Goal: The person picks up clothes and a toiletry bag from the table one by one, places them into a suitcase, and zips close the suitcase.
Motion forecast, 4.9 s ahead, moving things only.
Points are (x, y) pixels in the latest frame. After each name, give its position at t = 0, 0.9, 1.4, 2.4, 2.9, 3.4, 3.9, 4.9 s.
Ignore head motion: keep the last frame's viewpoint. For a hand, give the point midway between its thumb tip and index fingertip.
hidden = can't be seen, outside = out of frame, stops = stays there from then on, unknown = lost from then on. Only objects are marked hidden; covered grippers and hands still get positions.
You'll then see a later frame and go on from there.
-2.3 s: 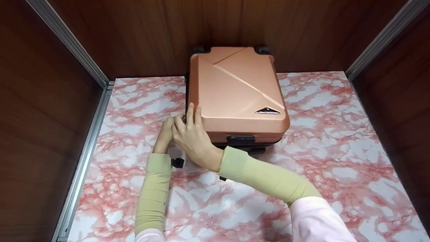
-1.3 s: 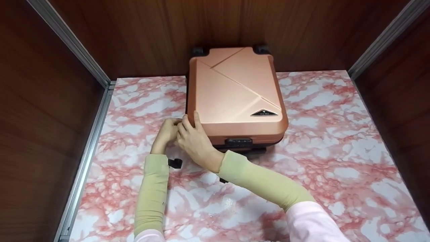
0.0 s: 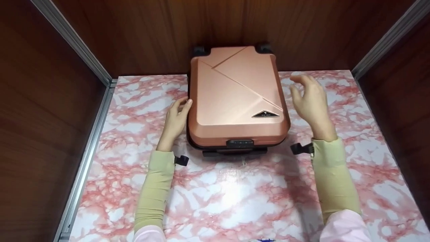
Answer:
left hand: (193, 97) (205, 93) (204, 93) (193, 101) (219, 123) (218, 122) (216, 122) (233, 135)
right hand: (292, 81) (284, 110) (283, 101) (287, 129) (288, 126) (291, 136) (286, 146) (300, 130)

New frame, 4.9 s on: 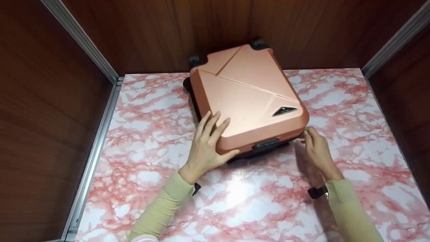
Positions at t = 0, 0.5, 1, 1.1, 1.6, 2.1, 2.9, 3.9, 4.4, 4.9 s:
left hand: (237, 134) (241, 138) (242, 140) (243, 139) (242, 139) (244, 139) (265, 140) (230, 115) (239, 112) (244, 108)
right hand: (306, 130) (309, 126) (309, 129) (309, 130) (305, 137) (279, 153) (291, 143) (295, 133) (299, 115) (301, 107)

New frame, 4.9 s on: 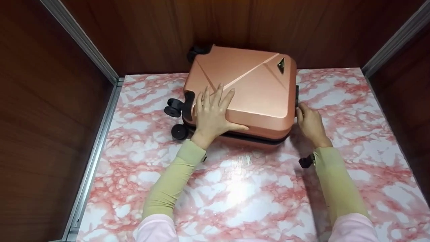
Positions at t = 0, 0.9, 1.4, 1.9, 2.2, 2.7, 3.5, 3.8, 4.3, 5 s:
right hand: (300, 107) (298, 118) (298, 130) (294, 139) (289, 144) (281, 147) (271, 142) (271, 141) (272, 141) (276, 138)

